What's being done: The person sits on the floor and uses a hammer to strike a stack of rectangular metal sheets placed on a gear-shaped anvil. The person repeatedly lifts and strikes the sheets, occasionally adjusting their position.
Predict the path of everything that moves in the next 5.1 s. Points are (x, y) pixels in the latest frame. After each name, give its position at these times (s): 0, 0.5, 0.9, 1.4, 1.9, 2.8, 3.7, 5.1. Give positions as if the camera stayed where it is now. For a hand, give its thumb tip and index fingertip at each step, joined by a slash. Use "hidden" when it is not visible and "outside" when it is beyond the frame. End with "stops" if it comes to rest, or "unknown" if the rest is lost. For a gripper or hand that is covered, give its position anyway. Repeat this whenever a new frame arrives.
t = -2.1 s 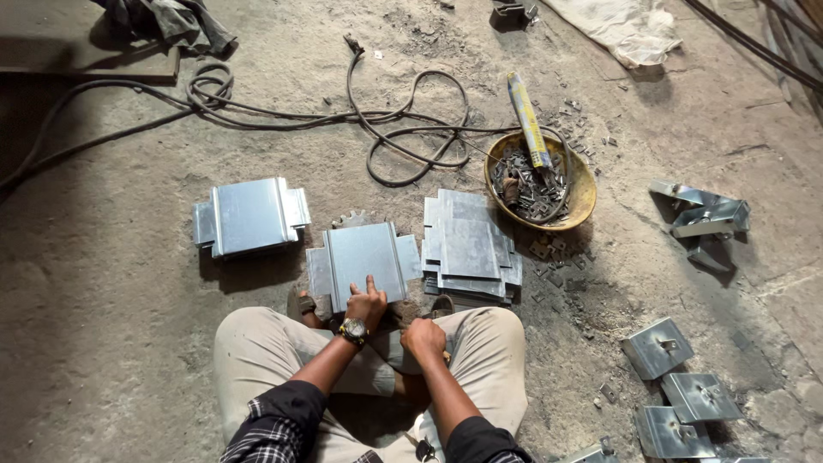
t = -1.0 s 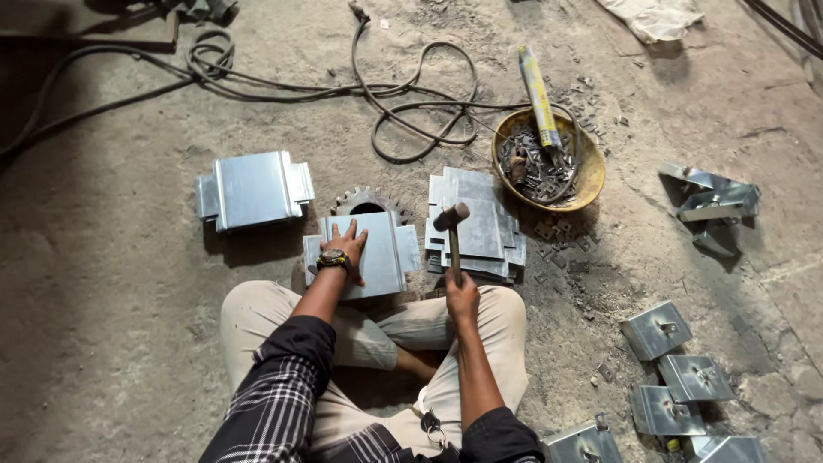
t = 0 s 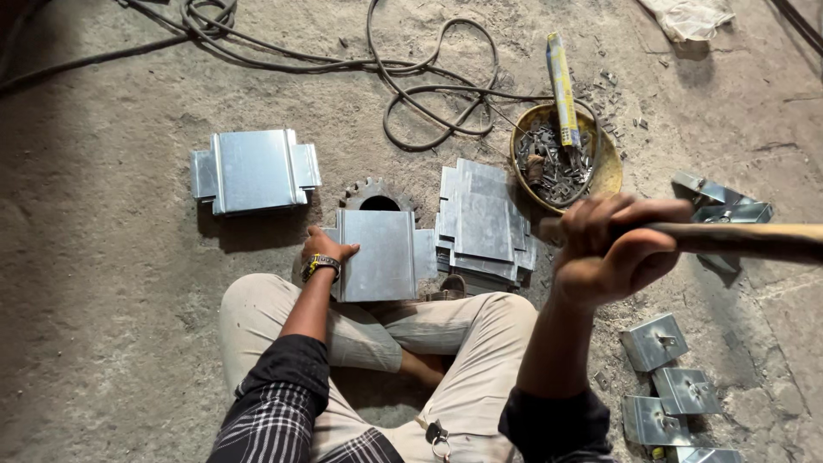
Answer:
wooden-handled hammer: (759, 240) (468, 197) (764, 225) (456, 180) (480, 212) (431, 221) (459, 186) (429, 220)
tabbed rectangular metal sheet: (377, 256) (381, 258) (381, 249) (382, 251) (381, 250) (380, 235) (378, 229) (378, 226)
left hand: (357, 246)/(313, 233) (362, 248)/(318, 234) (360, 243)/(320, 235) (361, 243)/(321, 235) (361, 242)/(319, 232) (359, 231)/(316, 222) (359, 227)/(316, 216) (357, 218)/(311, 208)
right hand: (632, 242)/(607, 221) (466, 240)/(458, 251) (638, 230)/(613, 202) (463, 216)/(453, 230) (469, 225)/(454, 234) (434, 246)/(431, 260) (455, 228)/(451, 234) (433, 251)/(426, 268)

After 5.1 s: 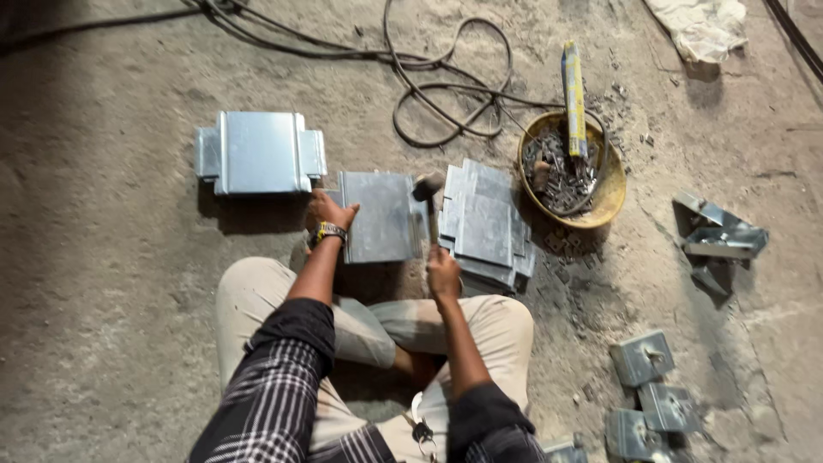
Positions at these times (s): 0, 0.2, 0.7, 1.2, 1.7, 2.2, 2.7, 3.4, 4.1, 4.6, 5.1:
wooden-handled hammer: (432, 216) (514, 183) (425, 222) (743, 277) (488, 192) (454, 220) (730, 267) (726, 224) (716, 185) (446, 214) (575, 249)
tabbed rectangular metal sheet: (379, 217) (379, 217) (378, 209) (378, 206) (378, 203) (380, 203) (379, 202) (379, 196) (381, 187) (382, 190) (380, 182)
left hand: (359, 208)/(314, 194) (358, 205)/(321, 197) (356, 198)/(320, 193) (356, 193)/(319, 186) (356, 192)/(319, 185) (357, 190)/(318, 183) (358, 188)/(322, 182) (357, 183)/(322, 177) (357, 178)/(322, 172) stops
right hand: (433, 247)/(425, 263) (510, 231)/(491, 247) (440, 241)/(430, 256) (601, 254)/(580, 236) (492, 237)/(471, 257) (447, 242)/(439, 256) (606, 252)/(586, 232) (614, 242)/(599, 225) (601, 234)/(575, 246) (448, 258)/(441, 272) (494, 271)/(491, 260)

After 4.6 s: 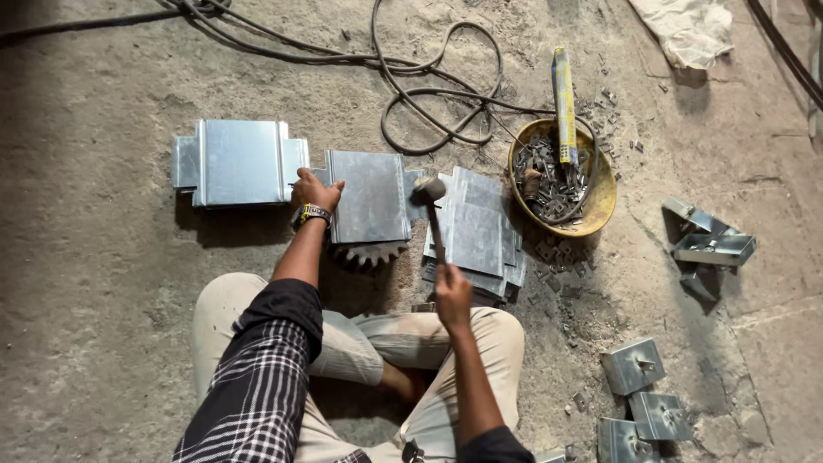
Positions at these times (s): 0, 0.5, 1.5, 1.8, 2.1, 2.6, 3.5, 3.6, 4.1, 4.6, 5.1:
wooden-handled hammer: (433, 223) (565, 265) (436, 221) (624, 242) (417, 239) (509, 240) (463, 229) (455, 230) (413, 237) (414, 238) (418, 228)
tabbed rectangular metal sheet: (368, 197) (366, 188) (365, 187) (364, 185) (360, 183) (360, 181) (359, 186) (358, 186) (357, 188) (360, 200) (360, 201)
right hand: (436, 268)/(428, 282) (484, 286)/(481, 275) (438, 265)/(428, 280) (526, 266)/(517, 264) (426, 266)/(418, 278) (472, 264)/(460, 267) (448, 271)/(440, 279) (437, 272)/(436, 275) (424, 277)/(422, 284) (428, 275)/(425, 284) (429, 268)/(423, 285)

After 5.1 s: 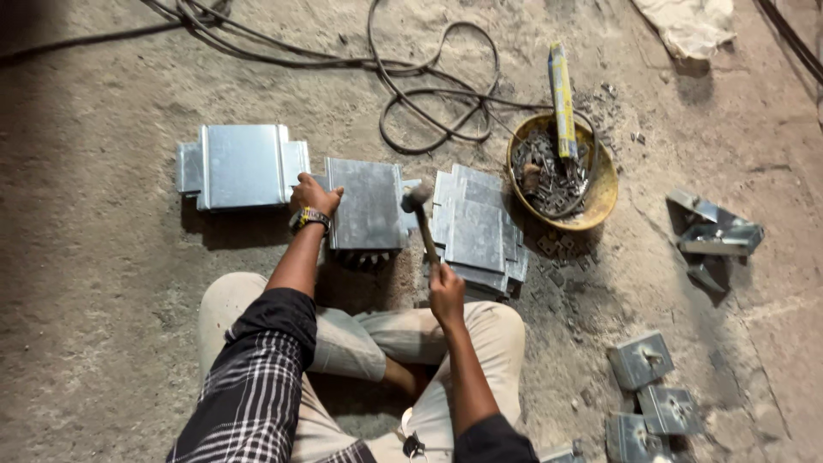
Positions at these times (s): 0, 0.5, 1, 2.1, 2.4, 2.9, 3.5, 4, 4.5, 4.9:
tabbed rectangular metal sheet: (365, 203) (365, 207) (362, 208) (365, 223) (366, 228) (363, 228) (363, 235) (363, 238) (361, 240) (362, 247)
left hand: (343, 191)/(307, 184) (341, 193)/(304, 184) (341, 194)/(306, 188) (342, 208)/(304, 199) (342, 212)/(306, 204) (339, 216)/(302, 207) (340, 223)/(302, 211) (339, 225)/(301, 216) stops
right hand: (435, 266)/(430, 283) (441, 269)/(433, 279) (430, 280)/(429, 284) (432, 267)/(428, 277) (434, 270)/(427, 283) (432, 272)/(426, 287) (436, 259)/(430, 271) (435, 262)/(432, 271) (439, 256)/(432, 266) (427, 252)/(420, 262)

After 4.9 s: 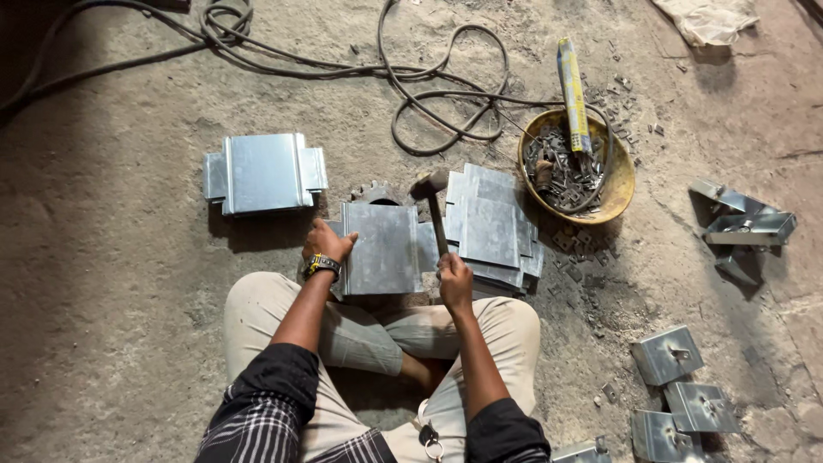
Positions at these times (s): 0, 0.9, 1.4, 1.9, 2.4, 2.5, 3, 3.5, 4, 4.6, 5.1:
wooden-handled hammer: (436, 217) (433, 223) (440, 229) (426, 229) (426, 231) (437, 226) (433, 226) (445, 228) (467, 226) (444, 228) (428, 239)
tabbed rectangular metal sheet: (381, 248) (377, 241) (378, 234) (375, 226) (360, 222) (362, 225) (360, 225) (359, 227) (386, 209) (387, 245) (388, 258)
left hand: (355, 232)/(318, 224) (354, 229)/(319, 222) (352, 221)/(317, 214) (349, 212)/(311, 201) (340, 206)/(302, 194) (338, 206)/(301, 194) (338, 208)/(300, 200) (324, 230)/(295, 238) (404, 224)/(385, 197) (355, 263)/(326, 258) (362, 252)/(325, 241)
right hand: (442, 251)/(436, 261) (442, 261)/(439, 271) (449, 266)/(443, 270) (440, 264)/(437, 273) (441, 262)/(438, 271) (446, 261)/(441, 273) (443, 266)/(438, 274) (455, 263)/(451, 275) (458, 264)/(457, 266) (440, 268)/(438, 267) (429, 274)/(433, 275)

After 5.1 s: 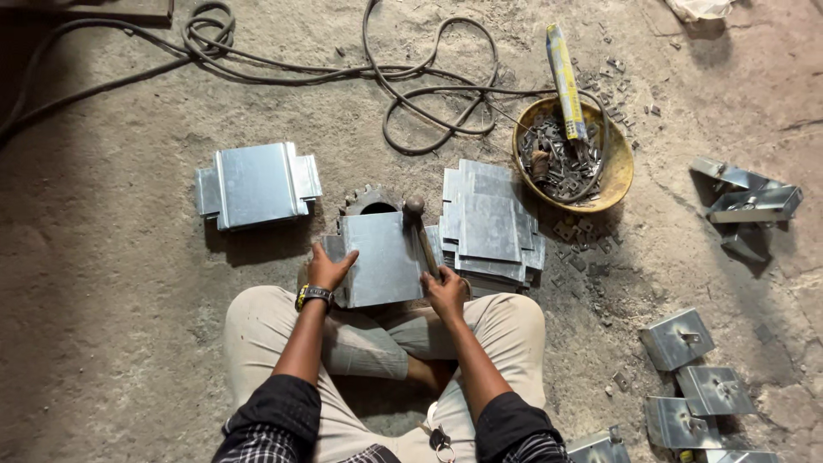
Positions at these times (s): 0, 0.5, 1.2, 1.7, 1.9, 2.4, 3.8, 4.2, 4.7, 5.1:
wooden-handled hammer: (422, 237) (520, 195) (465, 201) (493, 217) (451, 206) (500, 218) (443, 226) (560, 185) (472, 195) (463, 223)
tabbed rectangular metal sheet: (382, 258) (387, 256) (388, 258) (386, 255) (387, 253) (386, 252) (381, 249) (381, 243) stops
left hand: (356, 253)/(318, 244) (349, 253)/(326, 246) (351, 250)/(329, 244) (351, 248)/(330, 243) (348, 246)/(328, 242) (350, 246)/(328, 240) (345, 242)/(324, 239) (341, 236)/(322, 232) stops
right hand: (424, 272)/(429, 273) (494, 237)/(486, 243) (465, 238)/(457, 252) (459, 237)/(455, 242) (451, 244)/(444, 263) (469, 239)/(464, 242) (440, 250)/(437, 258) (507, 233)/(499, 235) (473, 245)/(461, 258) (455, 249)/(447, 259)

